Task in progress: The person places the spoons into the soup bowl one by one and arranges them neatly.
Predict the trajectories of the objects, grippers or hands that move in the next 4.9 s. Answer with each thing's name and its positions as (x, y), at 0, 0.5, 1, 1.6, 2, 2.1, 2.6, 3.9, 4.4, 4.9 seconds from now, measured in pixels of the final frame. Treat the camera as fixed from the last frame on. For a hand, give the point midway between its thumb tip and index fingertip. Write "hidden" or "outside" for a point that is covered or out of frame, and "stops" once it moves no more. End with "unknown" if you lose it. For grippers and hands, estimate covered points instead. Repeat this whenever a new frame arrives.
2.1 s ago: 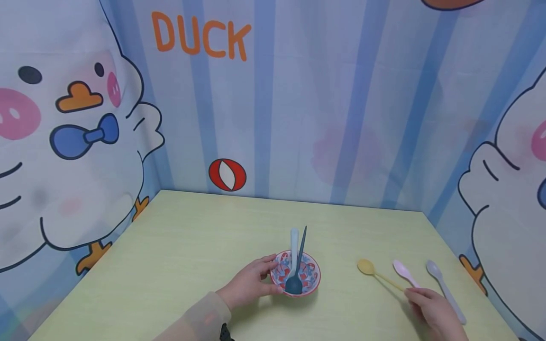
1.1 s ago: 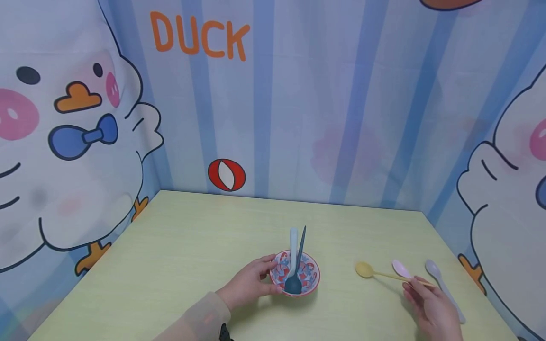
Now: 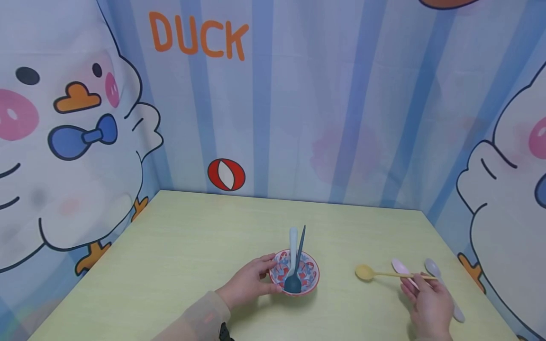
yellow long-handled spoon: (388, 275) (383, 264) (369, 253) (347, 248) (338, 249) (336, 249) (325, 250) (309, 261) (304, 262) (302, 262)
right hand: (406, 263) (402, 253) (386, 240) (364, 232) (354, 230) (352, 229) (341, 228) (316, 232) (310, 232) (308, 231)

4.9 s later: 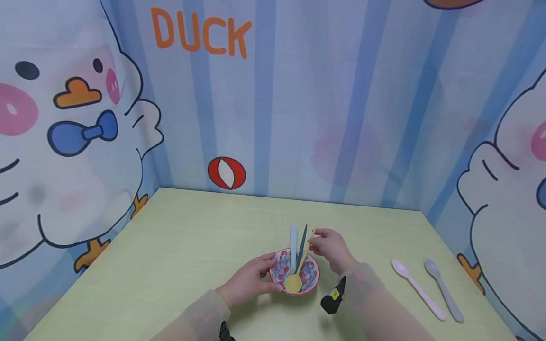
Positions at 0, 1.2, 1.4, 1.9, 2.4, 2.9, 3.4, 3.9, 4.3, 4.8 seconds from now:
right hand: (308, 230) (302, 231) (303, 231) (311, 232) (323, 236) (337, 244) (352, 249) (378, 253) (397, 258) (412, 273)

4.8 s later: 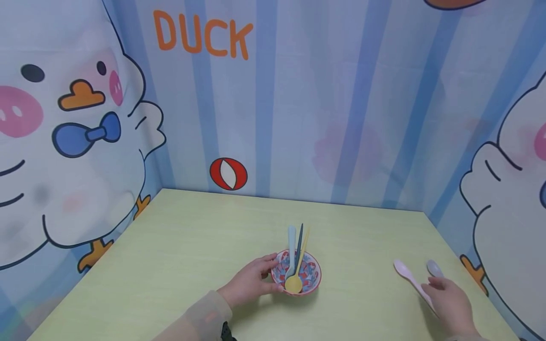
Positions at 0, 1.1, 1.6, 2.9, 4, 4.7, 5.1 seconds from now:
pink plastic spoon: (421, 290) (418, 289) (414, 289) (413, 287) (417, 277) (414, 272) (411, 269)
right hand: (414, 274) (412, 292) (407, 294) (408, 291) (416, 271) (417, 263) (417, 259)

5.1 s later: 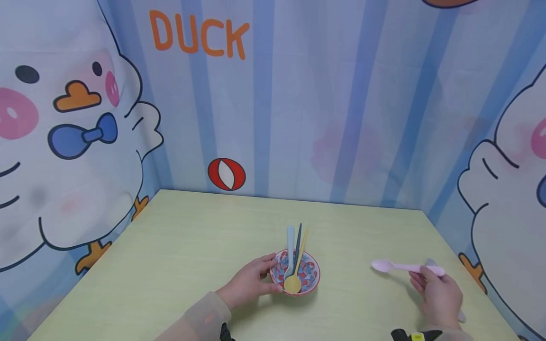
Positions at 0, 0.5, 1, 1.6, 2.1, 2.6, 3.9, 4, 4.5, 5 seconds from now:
pink plastic spoon: (408, 268) (393, 257) (370, 247) (338, 247) (324, 254) (314, 260) (304, 261) stops
right hand: (416, 258) (397, 246) (375, 236) (344, 233) (330, 237) (318, 240) (307, 238) (307, 238) (307, 238) (312, 236)

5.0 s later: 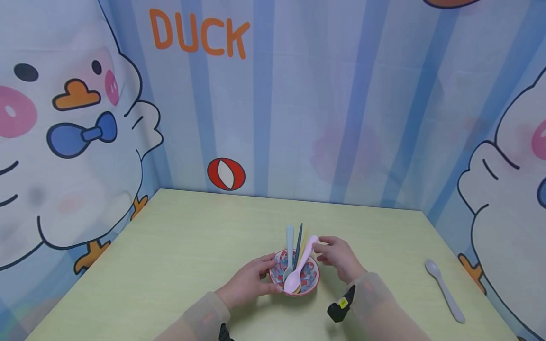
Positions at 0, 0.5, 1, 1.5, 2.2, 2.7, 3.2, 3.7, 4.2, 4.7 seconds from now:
right hand: (312, 236) (322, 234) (332, 236) (344, 242) (372, 249) (397, 255) (415, 262) (435, 273) (441, 286) (438, 293)

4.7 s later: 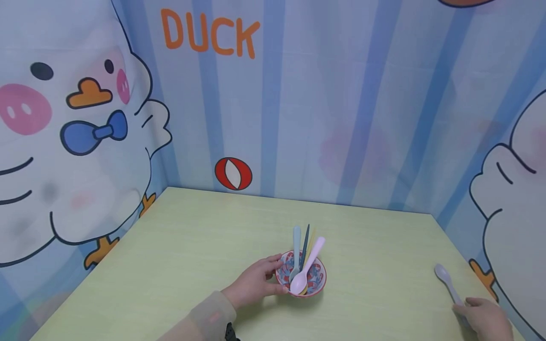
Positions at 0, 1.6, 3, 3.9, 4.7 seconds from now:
gray plastic spoon: (456, 296) (452, 296) (447, 284) (452, 283) (454, 281)
right hand: (448, 299) (446, 303) (444, 285) (452, 271) (459, 266)

